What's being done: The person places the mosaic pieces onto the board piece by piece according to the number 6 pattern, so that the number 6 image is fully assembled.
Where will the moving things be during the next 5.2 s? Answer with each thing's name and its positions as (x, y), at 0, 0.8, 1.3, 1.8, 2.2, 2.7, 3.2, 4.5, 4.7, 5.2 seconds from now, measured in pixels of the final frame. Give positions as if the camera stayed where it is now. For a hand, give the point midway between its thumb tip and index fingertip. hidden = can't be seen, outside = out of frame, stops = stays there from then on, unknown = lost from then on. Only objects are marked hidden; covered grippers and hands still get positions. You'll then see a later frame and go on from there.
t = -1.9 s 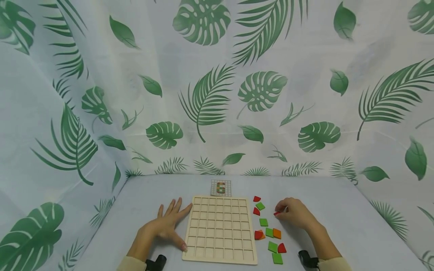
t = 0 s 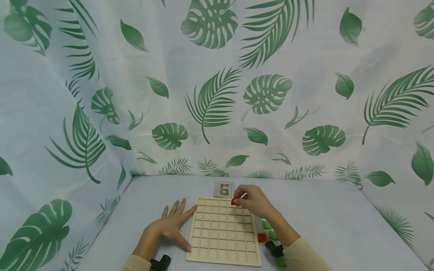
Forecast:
red quarter-circle mosaic piece: (235, 202) (217, 205) (215, 208) stops
right hand: (240, 199) (225, 204) (222, 205) (222, 207) (222, 209) (223, 210) (223, 206) (255, 192) (259, 191) (265, 192)

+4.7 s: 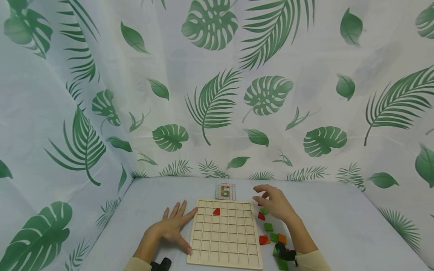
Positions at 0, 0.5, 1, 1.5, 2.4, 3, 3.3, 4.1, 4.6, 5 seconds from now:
orange square mosaic piece: (282, 239) (282, 239) (282, 239) (281, 238) (281, 236) (276, 217) (270, 210) (254, 207) (239, 208) (233, 209)
right hand: (260, 193) (266, 193) (273, 211) (287, 237) (287, 236) (279, 217) (274, 210) (260, 207) (245, 209) (240, 209)

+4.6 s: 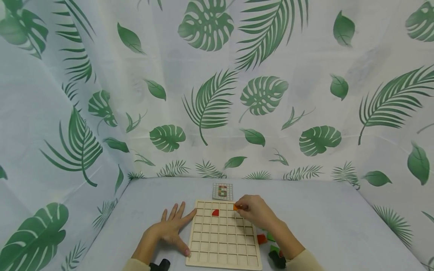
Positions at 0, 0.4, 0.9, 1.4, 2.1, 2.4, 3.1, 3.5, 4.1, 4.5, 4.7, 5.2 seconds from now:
orange square mosaic piece: (237, 208) (230, 208) (225, 210) (222, 213) stops
right hand: (242, 208) (237, 209) (230, 211) (229, 213) (229, 213) (229, 214) (233, 209) (246, 209) (258, 218) (263, 223) (265, 227) (266, 237)

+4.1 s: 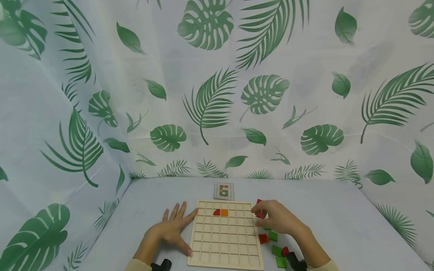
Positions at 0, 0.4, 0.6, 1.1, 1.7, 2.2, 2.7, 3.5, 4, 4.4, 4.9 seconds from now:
red quarter-circle mosaic piece: (263, 239) (263, 239) (263, 239) (262, 238) (262, 238) (261, 225) (258, 209) (245, 203) (237, 204) (233, 206) (233, 209)
right hand: (260, 218) (265, 222) (266, 227) (267, 236) (268, 238) (266, 229) (261, 210) (250, 201) (243, 201) (239, 203) (238, 206)

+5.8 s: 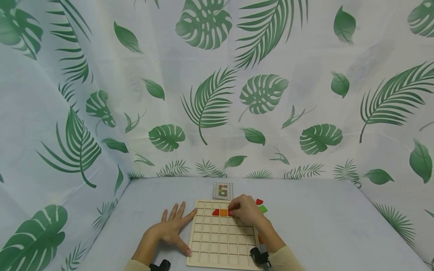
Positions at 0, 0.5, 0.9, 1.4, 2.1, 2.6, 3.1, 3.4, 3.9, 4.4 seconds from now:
green square mosaic piece: (280, 263) (280, 263) (280, 263) (280, 263) (280, 263) (280, 263) (278, 260) (275, 255) (273, 251) (266, 229)
right hand: (236, 211) (235, 213) (236, 213) (243, 206) (264, 220) (279, 253) (282, 257) (280, 253) (278, 248) (271, 230)

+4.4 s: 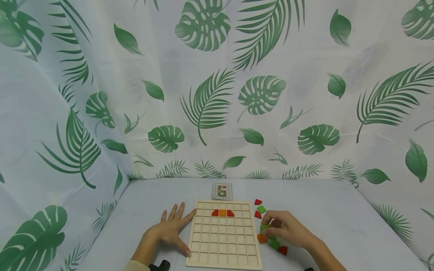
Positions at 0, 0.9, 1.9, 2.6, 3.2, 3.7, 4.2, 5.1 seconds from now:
green square mosaic piece: (264, 229) (254, 210) (239, 208) (227, 210) (220, 213) (216, 213) (217, 217) (215, 220)
right hand: (269, 229) (259, 212) (245, 209) (232, 211) (226, 213) (222, 214) (223, 218) (222, 221)

